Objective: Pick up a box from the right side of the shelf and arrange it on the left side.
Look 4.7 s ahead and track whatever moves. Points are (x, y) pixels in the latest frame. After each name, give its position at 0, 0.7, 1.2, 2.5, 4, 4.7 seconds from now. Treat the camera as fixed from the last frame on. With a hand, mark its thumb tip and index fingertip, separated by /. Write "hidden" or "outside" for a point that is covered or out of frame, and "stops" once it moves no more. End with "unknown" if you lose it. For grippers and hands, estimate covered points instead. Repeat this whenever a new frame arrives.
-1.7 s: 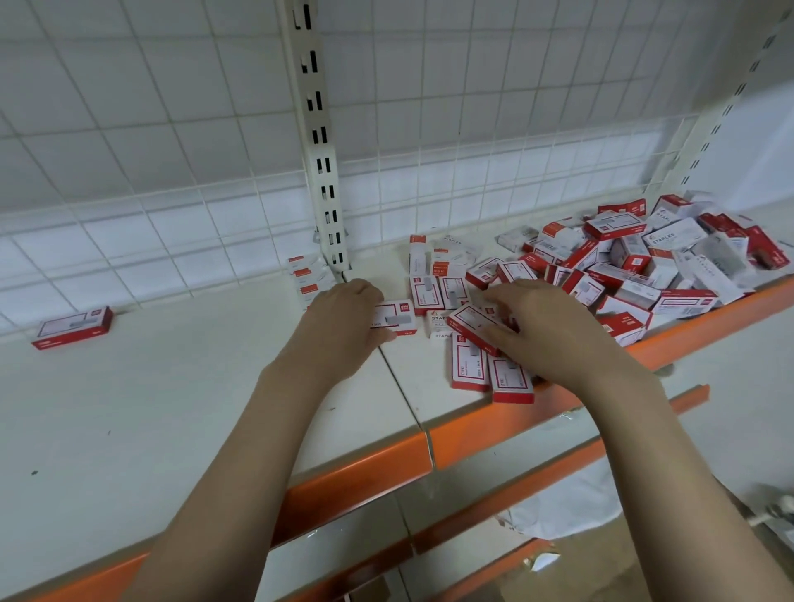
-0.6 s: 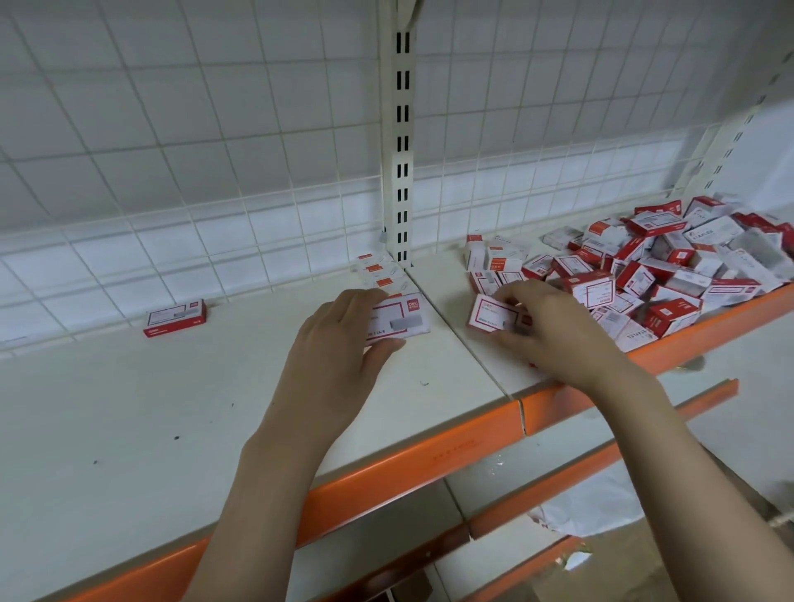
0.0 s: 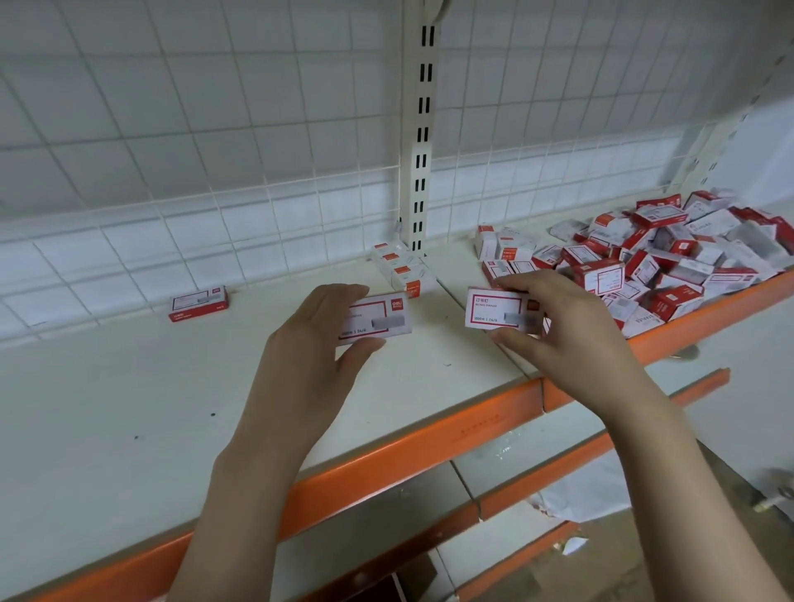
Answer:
flat red and white staple box: (375, 318) (234, 421) (68, 440) (142, 315) stops
flat red and white staple box: (499, 310) (375, 360) (273, 359) (234, 352) (192, 324) (202, 319)
left hand: (379, 337)/(367, 290) (246, 435)/(210, 392) (95, 452)/(68, 412) (142, 321)/(141, 308) (58, 362)/(53, 328) (132, 345)/(132, 309)
right hand: (494, 330)/(494, 279) (370, 388)/(359, 346) (256, 385)/(254, 341) (211, 367)/(218, 332) (178, 346)/(188, 334) (230, 335)/(231, 303)

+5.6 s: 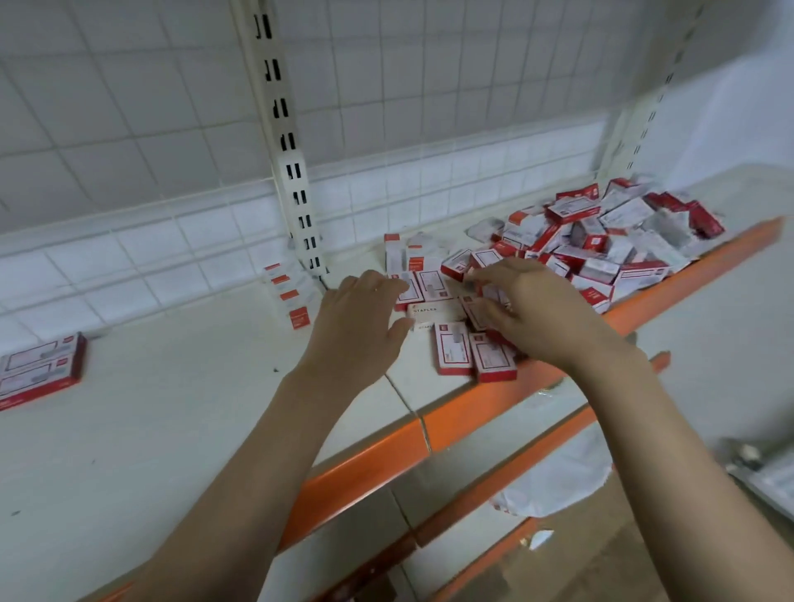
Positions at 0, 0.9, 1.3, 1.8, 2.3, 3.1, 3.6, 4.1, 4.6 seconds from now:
white and orange paper clip box: (393, 253) (401, 248) (390, 239) (366, 235) (182, 357) outside (29, 420) (94, 392) (123, 374)
small thick red and white box: hidden (492, 271) (508, 281) (461, 273) (288, 326) (81, 402) (122, 376) (183, 350) (215, 345)
left hand: (410, 307)/(406, 272) (413, 253)/(401, 232) (402, 243)/(393, 239) (350, 228)/(372, 190) (167, 369)/(137, 297) outside outside (69, 424)/(59, 348) (107, 424)/(69, 323)
right hand: (482, 296)/(476, 281) (500, 280)/(485, 254) (513, 286)/(511, 267) (466, 280)/(448, 231) (261, 346)/(261, 282) (50, 433)/(44, 366) (86, 395)/(114, 384) (166, 396)/(133, 330) (227, 374)/(165, 324)

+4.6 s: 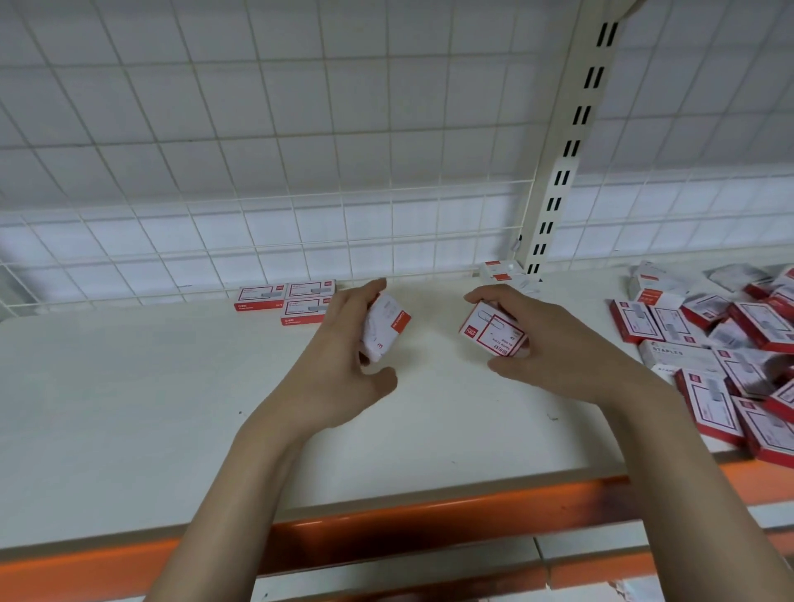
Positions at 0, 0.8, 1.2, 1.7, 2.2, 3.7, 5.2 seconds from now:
white and orange paper clip box: (385, 326) (382, 337) (396, 324) (414, 319) (444, 307) (477, 279) (469, 277)
small thick red and white box: (493, 329) (494, 338) (504, 325) (535, 325) (552, 313) (557, 326) (387, 311)
left hand: (392, 367)/(388, 277) (411, 372)/(395, 299) (410, 357)/(399, 283) (442, 346)/(426, 285) (448, 323)/(447, 278) (459, 272)/(463, 281) (307, 334)/(312, 313)
right hand: (488, 357)/(463, 299) (467, 373)/(454, 310) (502, 350)/(479, 292) (516, 343)/(512, 286) (567, 333)/(540, 285) (546, 344)/(540, 298) (391, 316)/(386, 282)

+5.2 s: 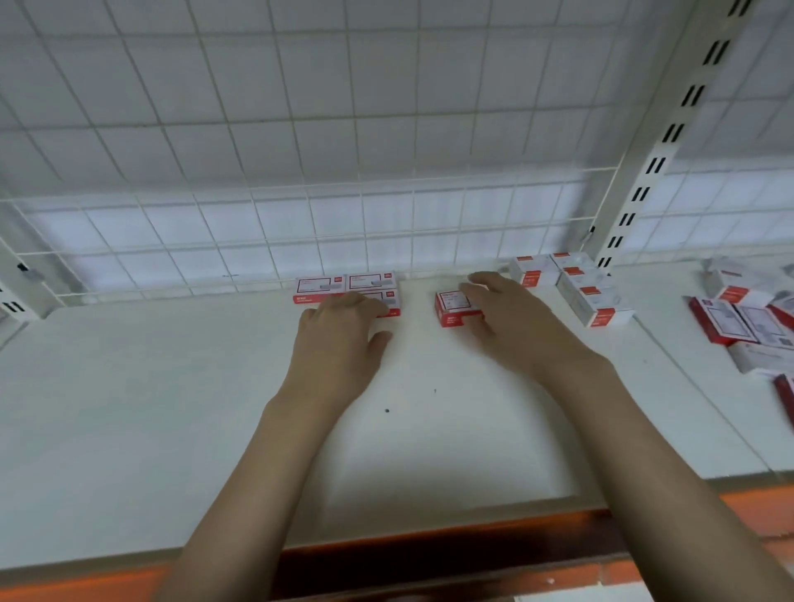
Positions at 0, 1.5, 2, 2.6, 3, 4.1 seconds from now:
small thick red and white box: (457, 307) (480, 274) stops
left hand: (382, 331)/(384, 309) (406, 336)/(399, 315) (420, 334)/(412, 313) (642, 345)/(629, 310) outside outside
right hand: (467, 313)/(457, 276) (475, 304)/(469, 272) (475, 298)/(475, 265) (694, 346)/(698, 290) outside outside

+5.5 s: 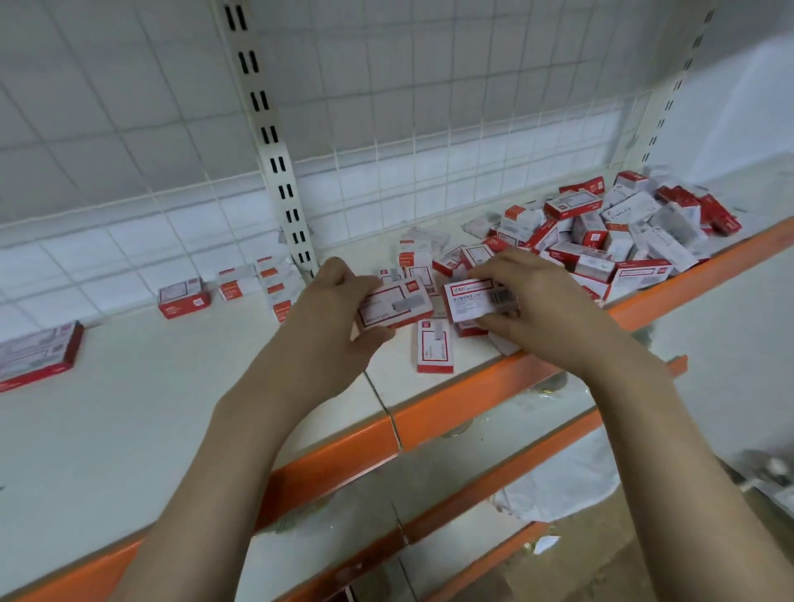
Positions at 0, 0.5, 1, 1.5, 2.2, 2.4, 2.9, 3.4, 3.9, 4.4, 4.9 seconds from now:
flat red and white staple box: (395, 304) (209, 319) (63, 332) (18, 325) outside outside outside stops
flat red and white staple box: (479, 298) (322, 305) (173, 300) (152, 306) (48, 389) (10, 412) (19, 424) (21, 427) (25, 414) (13, 407) (11, 394)
left hand: (393, 323)/(387, 269) (204, 351)/(198, 303) (59, 363)/(50, 313) (13, 354)/(2, 301) outside outside outside outside outside outside outside
right hand: (478, 316)/(463, 269) (316, 330)/(304, 289) (155, 314)/(181, 327) (140, 338)/(129, 284) (29, 419)/(20, 365) outside outside outside outside outside/(9, 422) outside/(1, 398)

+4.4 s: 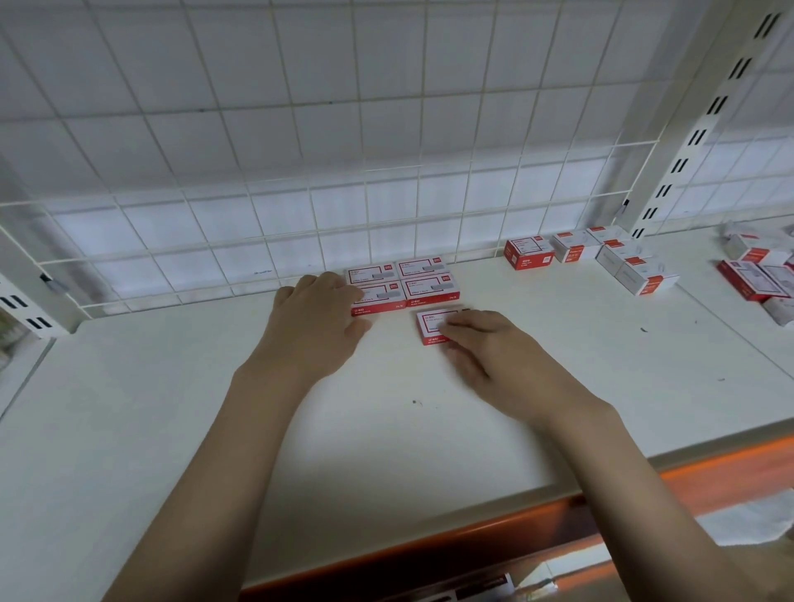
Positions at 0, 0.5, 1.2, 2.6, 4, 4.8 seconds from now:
left hand: (370, 308)/(365, 279) (360, 335)/(355, 299) (426, 333)/(417, 298) outside outside outside
right hand: (454, 354)/(444, 336) (443, 336)/(432, 314) (496, 332)/(481, 298) outside outside outside

